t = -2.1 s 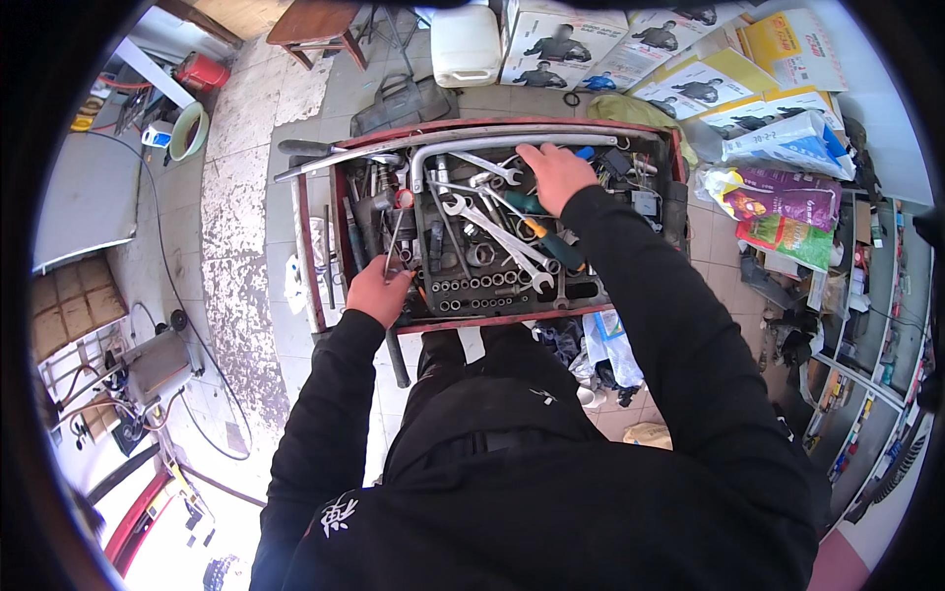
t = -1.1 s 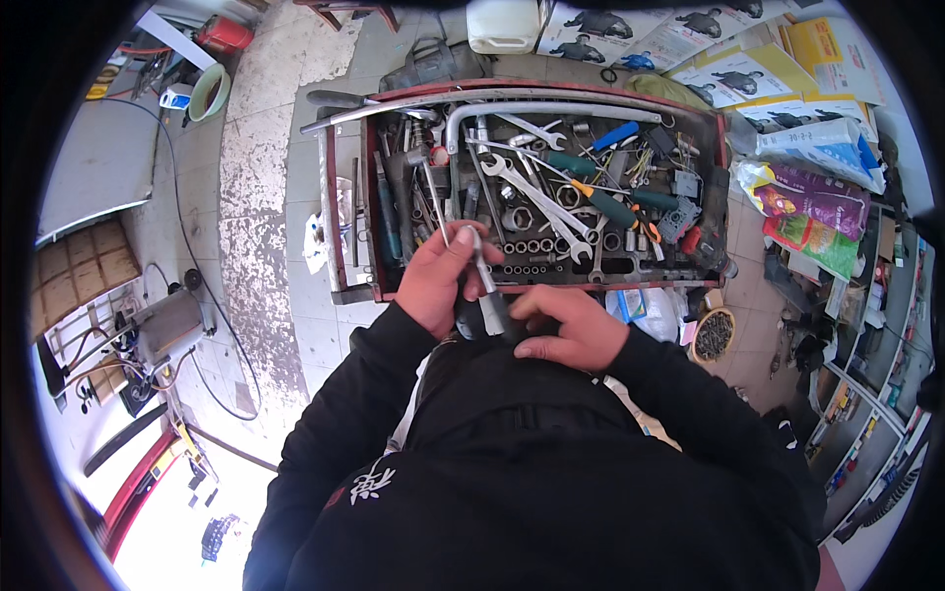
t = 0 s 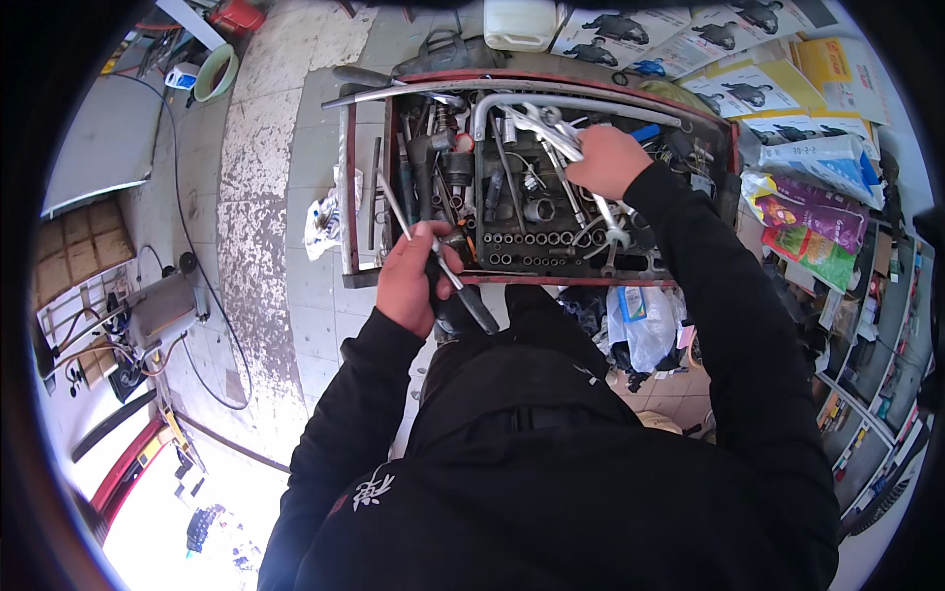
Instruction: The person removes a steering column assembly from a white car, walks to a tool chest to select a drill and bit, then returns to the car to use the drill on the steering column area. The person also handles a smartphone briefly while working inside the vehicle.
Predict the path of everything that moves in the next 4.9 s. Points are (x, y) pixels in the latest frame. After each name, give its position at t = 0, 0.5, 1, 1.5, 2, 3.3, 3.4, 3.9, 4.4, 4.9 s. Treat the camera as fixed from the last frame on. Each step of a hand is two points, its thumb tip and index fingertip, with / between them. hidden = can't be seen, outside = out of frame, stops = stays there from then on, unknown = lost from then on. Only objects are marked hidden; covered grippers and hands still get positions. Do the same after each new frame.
red and black cordless drill: (715, 247) (715, 247) (715, 247) (715, 247) (715, 247) (715, 247) (715, 247) (709, 249) (754, 250) (679, 235)
ratchet wrench with black grip: (462, 290) (434, 295) (449, 284) (476, 274) hidden (526, 205) stops
long screwdriver with dark handle: (406, 230) (382, 246) (402, 234) (437, 215) (513, 162) (520, 189) stops
bunch of silver wrenches and green-orange screwdriver: (579, 165) (432, 185) (440, 195) stops
steel socket adapter bit: hidden hidden hidden hidden (601, 188) hidden hidden (583, 244) (597, 238) (612, 251)
left hand: (420, 226)/(445, 230) (403, 239)/(415, 234) (423, 233)/(436, 228) (466, 233)/(467, 218) (528, 204)/(516, 167) (629, 264)/(647, 240) (625, 266)/(640, 243) (582, 246)/(583, 248) (591, 254)/(606, 247) (601, 265)/(616, 248)
right hand: (566, 172)/(582, 167) (425, 197)/(440, 180) (560, 173)/(567, 172) (552, 174)/(556, 176) (602, 207)/(612, 225) (630, 271)/(618, 258) (635, 275)/(620, 261) (716, 214)/(711, 203) (779, 289)/(785, 256) (683, 297)/(694, 269)

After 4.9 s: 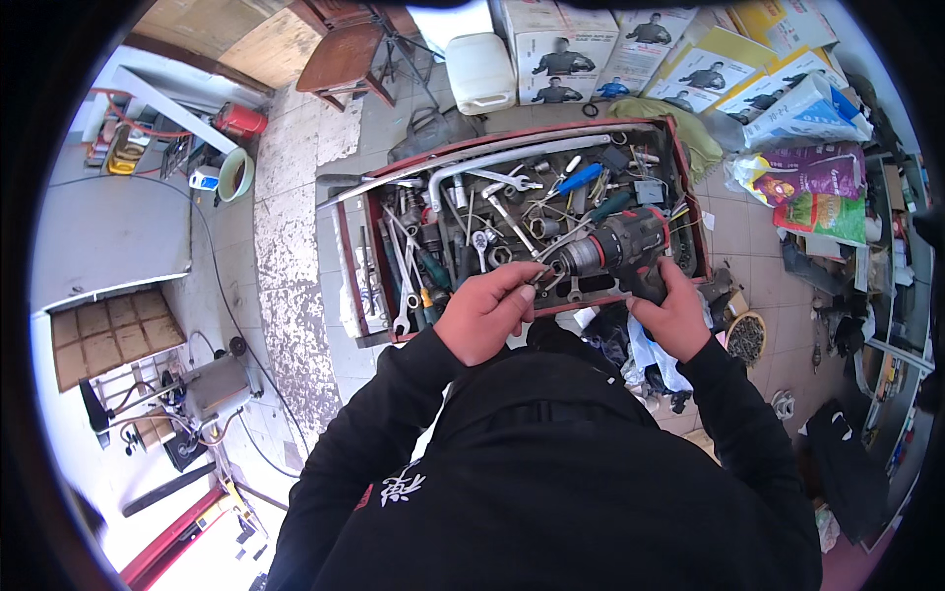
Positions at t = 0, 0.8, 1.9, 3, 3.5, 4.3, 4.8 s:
red and black cordless drill: (620, 244) (500, 289) (512, 350) (532, 313) (534, 349) (533, 343) (517, 344)
steel socket adapter bit: (537, 276) hidden (444, 266) hidden hidden hidden hidden
left hand: (525, 290)/(544, 272) (418, 239)/(446, 247) (467, 261)/(480, 265) (471, 312)/(471, 261) (485, 343)/(496, 323) (499, 334)/(499, 312) (492, 344)/(500, 315)
right hand: (634, 300)/(642, 271) (543, 318)/(537, 277) (533, 327)/(524, 300) (533, 344)/(526, 303) (547, 324)/(543, 312) (543, 357)/(540, 332) (540, 340)/(529, 320)

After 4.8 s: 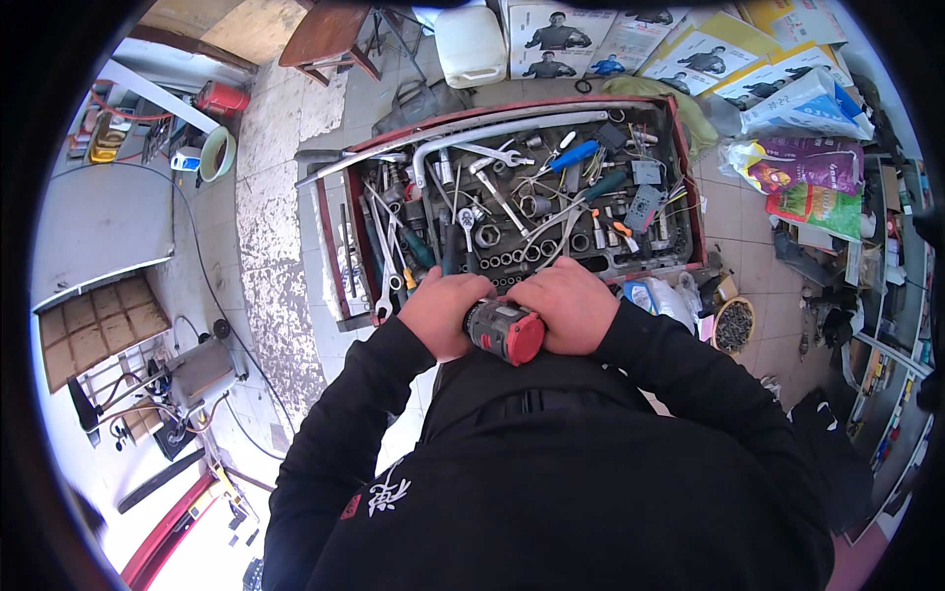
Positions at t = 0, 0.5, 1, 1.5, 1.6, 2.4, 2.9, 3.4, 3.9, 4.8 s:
red and black cordless drill: (505, 329) (400, 303) (356, 349) (331, 345) (327, 350) (338, 329) (402, 277) (419, 255) (388, 269) (380, 275)
ratchet wrench with black grip: (470, 236) (470, 236) (475, 228) (437, 219) (421, 237) (464, 221) (438, 269) (393, 281) (379, 313) (374, 316)
long screwdriver with dark handle: (453, 225) (453, 225) (453, 225) hidden hidden hidden (433, 255) (382, 266) (352, 277) (343, 280)
silver long-handled pliers: (564, 222) (564, 222) (564, 222) (564, 222) (564, 222) (564, 222) (564, 222) (564, 222) (564, 222) (553, 249)
steel socket adapter bit: hidden (366, 241) (331, 283) (303, 283) (299, 291) (317, 266) (334, 264) (351, 262) hidden hidden
left hand: (479, 329)/(488, 299) (353, 292)/(428, 277) (311, 328)/(377, 331) (290, 326)/(346, 326) (288, 333)/(342, 332) (303, 303)/(357, 309) (353, 264)/(401, 252) (372, 266)/(425, 248) (345, 269)/(391, 253) (342, 276)/(377, 258)
right hand: (530, 326)/(519, 304) (440, 339)/(431, 315) (474, 267)/(486, 247) (435, 246)/(438, 244) (421, 255)/(429, 260) (461, 240)/(483, 232) (443, 297)/(451, 285) (421, 318)/(432, 301) (498, 291)/(489, 260) (548, 262)/(543, 252)

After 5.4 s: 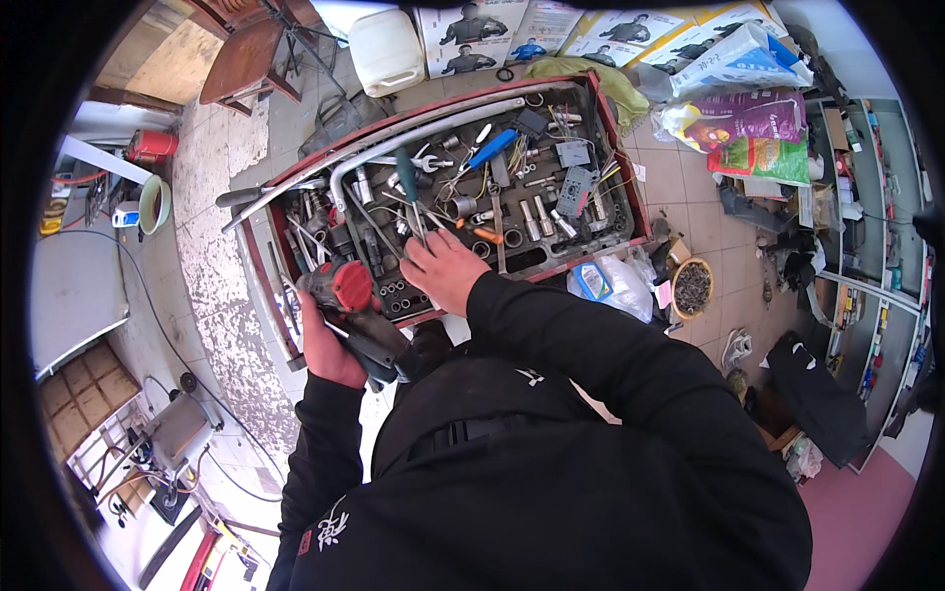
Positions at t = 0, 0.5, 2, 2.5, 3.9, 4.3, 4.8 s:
blue-handled pry tool: (492, 149) (492, 149) (492, 149) (492, 149) (536, 213) (547, 191) (546, 211)
green-handled screwdriver: (406, 173) (380, 186) stops
small black plastic module: (530, 124) (527, 121) (581, 94) stops
small gray electrical module: (573, 152) hidden (590, 108) hidden (582, 121) stops
right hand: (426, 278)/(412, 262) (543, 142)/(524, 117) (566, 124)/(590, 111) (564, 111)/(583, 90) (549, 228)/(556, 210) (556, 213)/(568, 197) (558, 225)/(564, 211)

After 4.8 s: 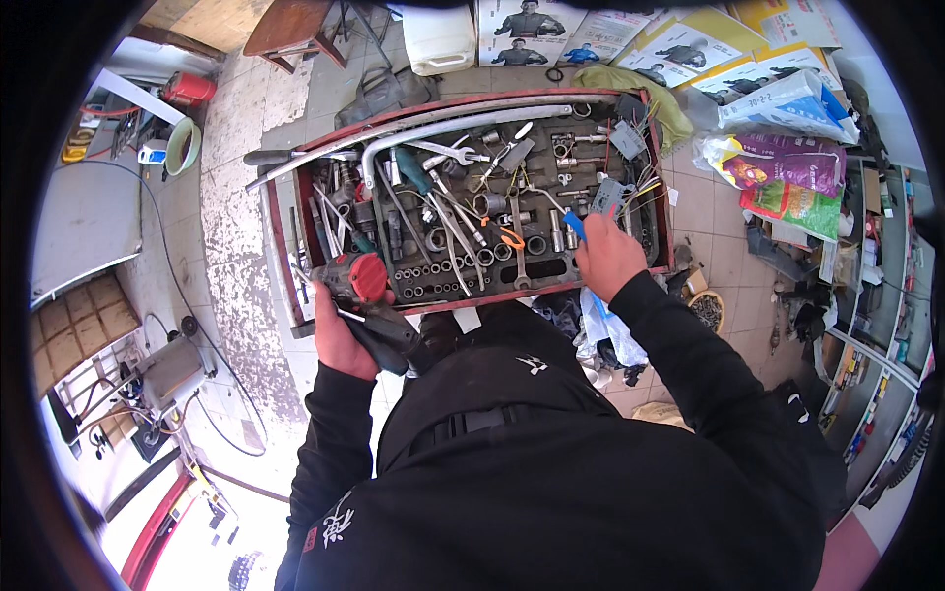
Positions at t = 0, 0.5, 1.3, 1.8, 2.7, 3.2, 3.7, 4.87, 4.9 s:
red and black cordless drill: (357, 278) (361, 279) (351, 284) (345, 290) (344, 294) (340, 298) (354, 286) (353, 278) (353, 277)
ratchet wrench with black grip: (353, 316) (356, 316) (350, 321) (343, 326) (343, 329) (339, 333) (349, 322) stops
blue-handled pry tool: (574, 225) (550, 224) (550, 236) (503, 247) (493, 167) (558, 189) (612, 186) (591, 176) (590, 175)
left hand: (315, 281)/(353, 262) (317, 279)/(356, 259) (311, 288)/(346, 265) (305, 297)/(339, 273) (304, 301)/(338, 278) (301, 304)/(332, 281) (312, 287)/(348, 266) stops
right hand: (584, 240)/(592, 228) (555, 241)/(569, 227) (554, 250)/(562, 231) (527, 272)/(517, 259) (506, 186)/(505, 168) (559, 198)/(571, 185) (614, 196)/(621, 184) (607, 190)/(608, 173) (605, 190)/(607, 173)

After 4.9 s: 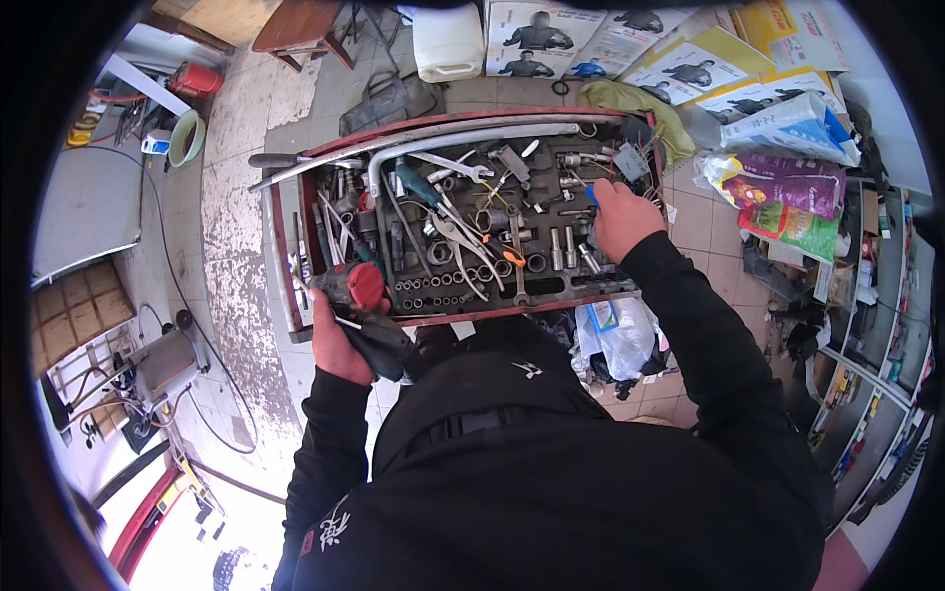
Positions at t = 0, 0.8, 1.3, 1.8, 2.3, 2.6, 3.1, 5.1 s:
red and black cordless drill: (354, 287) (355, 289) (359, 287) (353, 292) (392, 344) (396, 387) (342, 472) outside
ratchet wrench with black grip: (350, 324) (351, 325) (353, 324) (348, 330) (367, 309) (385, 358) (331, 456) hidden
steel socket adapter bit: hidden hidden hidden hidden (378, 257) (365, 310) (298, 437) outside
small chrome socket: hidden hidden hidden hidden (464, 226) (352, 293) (281, 428) outside
left hand: (313, 288)/(351, 270) (315, 290)/(352, 271) (316, 289)/(355, 271) (310, 295)/(349, 276) (381, 347)/(384, 324) (397, 399)/(391, 371) (344, 486)/(337, 458) outside
right hand: (606, 211)/(609, 195) (605, 193)/(610, 197) (582, 216)/(597, 205) (533, 199)/(535, 192) (475, 217)/(474, 220) (349, 270)/(355, 270) (270, 422)/(273, 419) (246, 489)/(243, 481)

